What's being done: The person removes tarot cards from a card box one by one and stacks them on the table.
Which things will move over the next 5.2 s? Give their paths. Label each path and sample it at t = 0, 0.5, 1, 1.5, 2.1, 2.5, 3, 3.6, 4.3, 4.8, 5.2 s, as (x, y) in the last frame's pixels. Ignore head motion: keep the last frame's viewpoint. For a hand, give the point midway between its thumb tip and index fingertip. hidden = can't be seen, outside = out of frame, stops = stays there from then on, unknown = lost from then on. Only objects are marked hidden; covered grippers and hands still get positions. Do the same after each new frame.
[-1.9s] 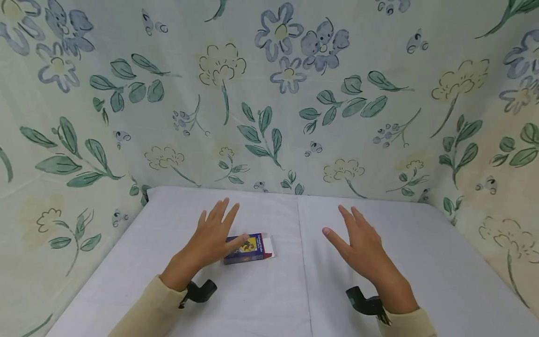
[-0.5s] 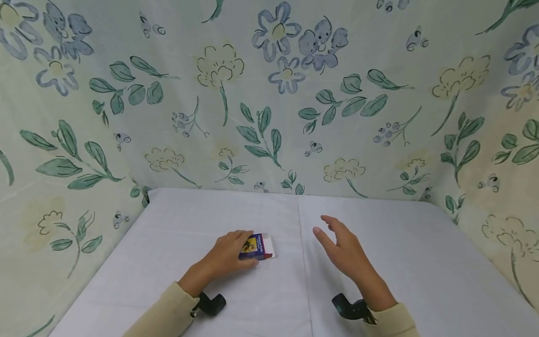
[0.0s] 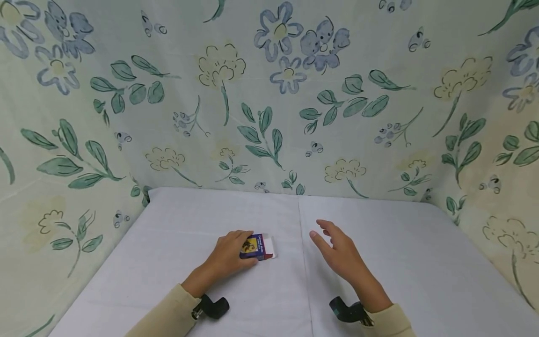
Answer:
purple tarot card box: (248, 247) (249, 247) (253, 247) (262, 252) (267, 256) (267, 256) (268, 257) stops
left hand: (259, 247) (261, 248) (265, 248) (275, 253) (280, 256) (280, 257) (280, 257) (282, 259) stops
right hand: (317, 227) (313, 230) (305, 236) (298, 239) (293, 246) (292, 249) (290, 250) (289, 251) (290, 253) stops

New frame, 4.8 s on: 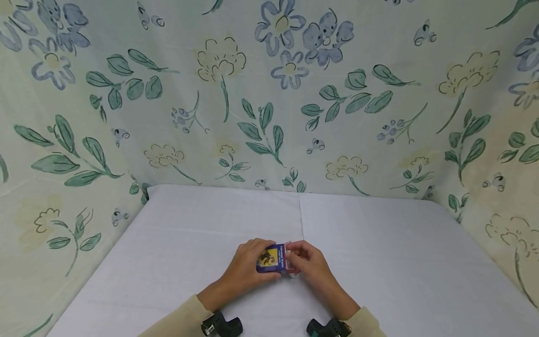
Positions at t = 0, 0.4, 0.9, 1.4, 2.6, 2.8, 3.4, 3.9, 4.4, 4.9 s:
blue and yellow tarot card: hidden (287, 257) (287, 258) (287, 256) (288, 254) (289, 254) (290, 252) (291, 249) (298, 246) (308, 240)
right hand: (290, 253) (293, 254) (291, 253) (291, 254) (300, 253) (301, 254) (305, 254) (310, 247) (320, 244) (334, 236)

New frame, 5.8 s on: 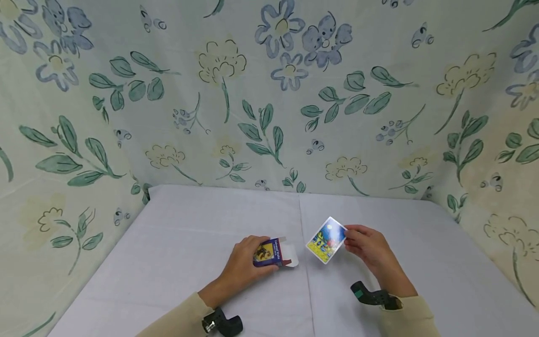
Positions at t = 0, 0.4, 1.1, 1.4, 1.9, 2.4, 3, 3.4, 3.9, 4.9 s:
blue and yellow tarot card: (327, 240) (332, 244) (337, 248) (342, 248) (345, 253) (346, 253) stops
right hand: (350, 230) (355, 232) (354, 232) (357, 233) (354, 235) (356, 238) (356, 242) stops

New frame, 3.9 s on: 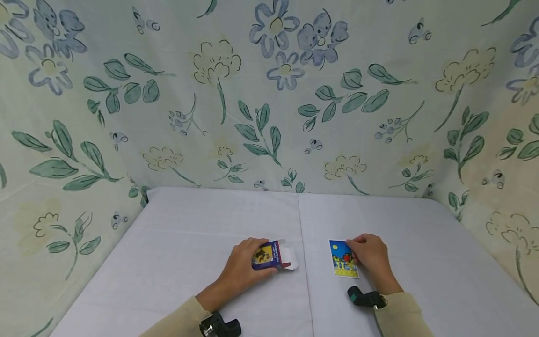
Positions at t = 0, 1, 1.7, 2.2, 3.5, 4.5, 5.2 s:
right hand: (356, 244) (357, 242) (332, 235) (312, 239) (288, 258) stops

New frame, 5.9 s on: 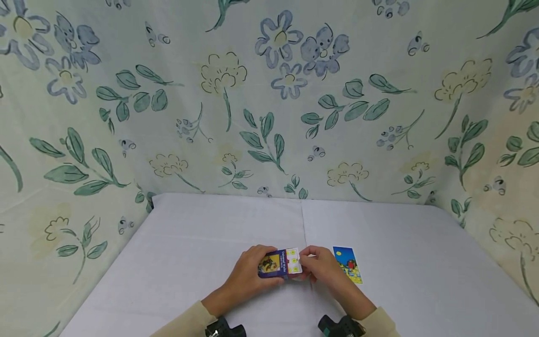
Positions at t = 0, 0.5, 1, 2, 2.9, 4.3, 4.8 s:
white tarot card with red figure and yellow stars: (293, 261) (292, 261) (293, 259) (299, 253) (308, 247) (329, 246) (329, 246)
right hand: (301, 261) (301, 261) (306, 258) (319, 250) (331, 241) (342, 228) (346, 234)

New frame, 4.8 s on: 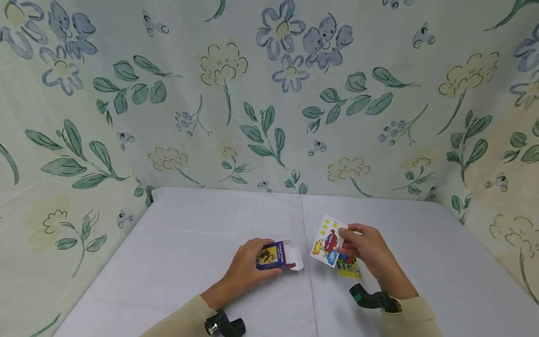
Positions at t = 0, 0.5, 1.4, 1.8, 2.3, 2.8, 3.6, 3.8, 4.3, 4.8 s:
white tarot card with red figure and yellow stars: (329, 242) (336, 240) (346, 243) (350, 245) (351, 251) (349, 256) stops
right hand: (346, 230) (352, 233) (361, 235) (366, 238) (365, 243) (362, 247) (362, 251) stops

